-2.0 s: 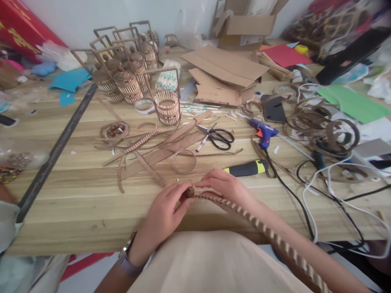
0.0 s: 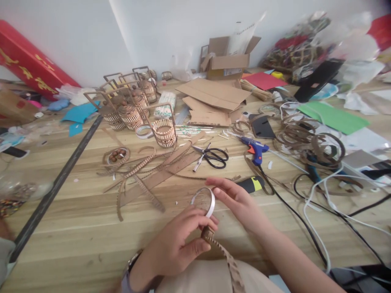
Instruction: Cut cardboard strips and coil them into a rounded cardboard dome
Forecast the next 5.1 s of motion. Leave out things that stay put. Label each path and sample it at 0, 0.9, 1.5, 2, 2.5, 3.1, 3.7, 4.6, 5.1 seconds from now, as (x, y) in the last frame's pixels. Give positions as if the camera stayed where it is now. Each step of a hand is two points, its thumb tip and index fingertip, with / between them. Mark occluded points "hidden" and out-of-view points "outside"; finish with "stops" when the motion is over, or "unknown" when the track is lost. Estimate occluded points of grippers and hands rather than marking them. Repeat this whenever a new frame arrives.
corrugated cardboard strip with coiled end: (208, 234) (208, 235) (211, 237) (207, 220) (204, 210) (205, 212) (205, 214) (205, 217) (204, 218)
thin roll of white tape: (203, 203) (200, 201) (200, 204) (196, 192) (196, 181) stops
left hand: (213, 246)/(218, 233) (211, 239)/(215, 232) (208, 239)/(217, 236) (201, 221)/(210, 217) (202, 213)/(209, 203) (205, 216)/(212, 202) (205, 217)/(213, 204) (204, 220)/(214, 202) (204, 222)/(205, 212)
right hand: (211, 189)/(206, 183) (235, 192)/(234, 193) (227, 200)/(224, 205) (242, 186)/(244, 189) (218, 204)/(218, 203) (212, 207)/(213, 207) (209, 208)/(213, 210) (208, 213)/(210, 210) (210, 215)/(211, 217)

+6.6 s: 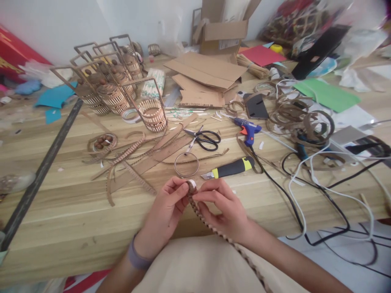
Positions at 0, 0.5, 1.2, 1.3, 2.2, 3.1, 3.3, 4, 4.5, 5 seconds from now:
corrugated cardboard strip with coiled end: (191, 189) (191, 191) (189, 187) (189, 187) (193, 187) (194, 190) (194, 190) (197, 194) (202, 202) (201, 199)
left hand: (192, 184)/(185, 187) (191, 187)/(183, 193) (194, 188)/(185, 185) (193, 187)/(185, 184) (196, 183)/(189, 183) (196, 188)/(189, 186) (196, 188)/(188, 186) (199, 192)/(191, 189) (206, 200)/(192, 201) (204, 198)/(191, 199)
right hand: (201, 202)/(193, 199) (204, 200)/(198, 201) (207, 204)/(193, 200) (206, 203)/(192, 200) (202, 182)/(198, 184) (205, 185)/(200, 189) (205, 188)/(198, 190) (210, 185)/(208, 194) (232, 158)/(230, 161) (244, 150)/(237, 150)

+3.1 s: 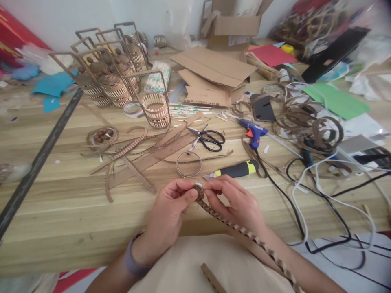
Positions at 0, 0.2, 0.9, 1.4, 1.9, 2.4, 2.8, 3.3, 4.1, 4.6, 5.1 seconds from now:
corrugated cardboard strip with coiled end: (198, 193) (199, 193) (201, 197) (207, 206) (206, 203) (200, 195) (201, 199) (212, 218) (211, 211) (204, 195) (210, 209)
left hand: (201, 191)/(192, 188) (201, 191)/(191, 187) (204, 196)/(195, 191) (211, 204)/(195, 203) (209, 203)/(195, 201) (203, 193)/(189, 193) (204, 197)/(190, 196) (212, 218)/(197, 216) (197, 213)/(210, 234) (203, 195)/(205, 190) (211, 210)/(213, 209)
right hand: (209, 188)/(204, 192) (210, 191)/(202, 193) (215, 188)/(212, 197) (236, 161)/(235, 164) (250, 153)/(242, 152) (216, 219)/(217, 204) (227, 214)/(219, 216) (220, 215)/(220, 215) (205, 216)/(212, 216) (205, 195)/(206, 196) (205, 199)/(205, 199)

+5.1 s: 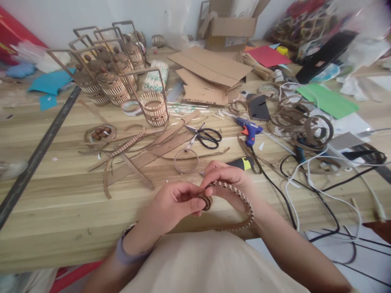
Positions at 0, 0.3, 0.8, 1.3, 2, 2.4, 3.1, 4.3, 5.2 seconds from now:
corrugated cardboard strip with coiled end: (206, 201) (208, 202) (197, 187) (201, 194) (202, 195) (203, 189) (205, 193) (206, 198) (205, 197)
left hand: (207, 202)/(209, 202) (209, 204)/(208, 205) (198, 188)/(196, 187) (197, 200)/(203, 200) (193, 196)/(201, 198) (198, 192)/(200, 188) (174, 173)/(181, 185) (198, 197)/(202, 192) (189, 197)/(201, 195)
right hand: (200, 191)/(201, 191) (199, 167)/(200, 176) (199, 187)/(197, 188) (201, 196)/(207, 210) (202, 195)/(204, 205) (203, 190)/(207, 201) (208, 194)/(205, 192) (208, 196)/(196, 201) (207, 197)/(197, 202)

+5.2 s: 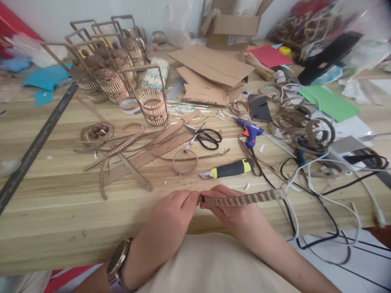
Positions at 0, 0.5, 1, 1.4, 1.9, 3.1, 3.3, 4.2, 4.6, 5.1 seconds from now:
corrugated cardboard strip with coiled end: (204, 200) (204, 195) (206, 198) (183, 194) (177, 198) (193, 204) (196, 206) (188, 192) (194, 188) (217, 179)
thin roll of white tape: (186, 162) (186, 162) (186, 162) (186, 162) (184, 166) (183, 176) (184, 176) (176, 172) stops
thin plain cardboard strip: (202, 157) (202, 157) (202, 157) (202, 157) (202, 157) (203, 162) (203, 161) (195, 163) (192, 167) (192, 167)
left hand: (188, 200)/(200, 198) (200, 197)/(206, 191) (204, 205)/(204, 187) (185, 195)/(188, 186) (177, 198)/(181, 193) (194, 206)/(196, 200) (197, 208)/(198, 202) (186, 195)/(189, 187) (193, 193)/(198, 184) (226, 187)/(216, 174)
right hand: (206, 201)/(195, 205) (205, 198)/(209, 209) (202, 198)/(206, 208) (197, 199)/(195, 192) (195, 171)/(191, 175) (216, 172)/(209, 170) (208, 175)/(200, 177) (222, 171)/(216, 160) (205, 193)/(220, 162) (226, 181)/(247, 158)

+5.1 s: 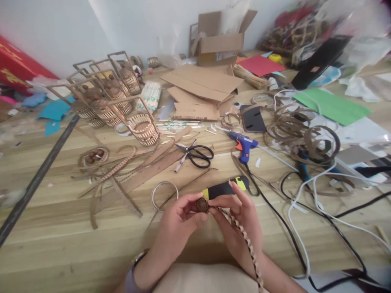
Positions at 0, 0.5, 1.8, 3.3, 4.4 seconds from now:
corrugated cardboard strip with coiled end: (202, 205) (221, 205) (199, 225) (197, 227) (193, 225)
left hand: (211, 215)/(205, 197) (223, 203)/(217, 197) (202, 226)/(195, 219) (202, 227)/(189, 220) (198, 227)/(185, 220)
right hand: (213, 206)/(230, 182) (235, 213)/(265, 191) (204, 220)/(207, 220) (210, 236)/(208, 233) (206, 223)/(195, 224)

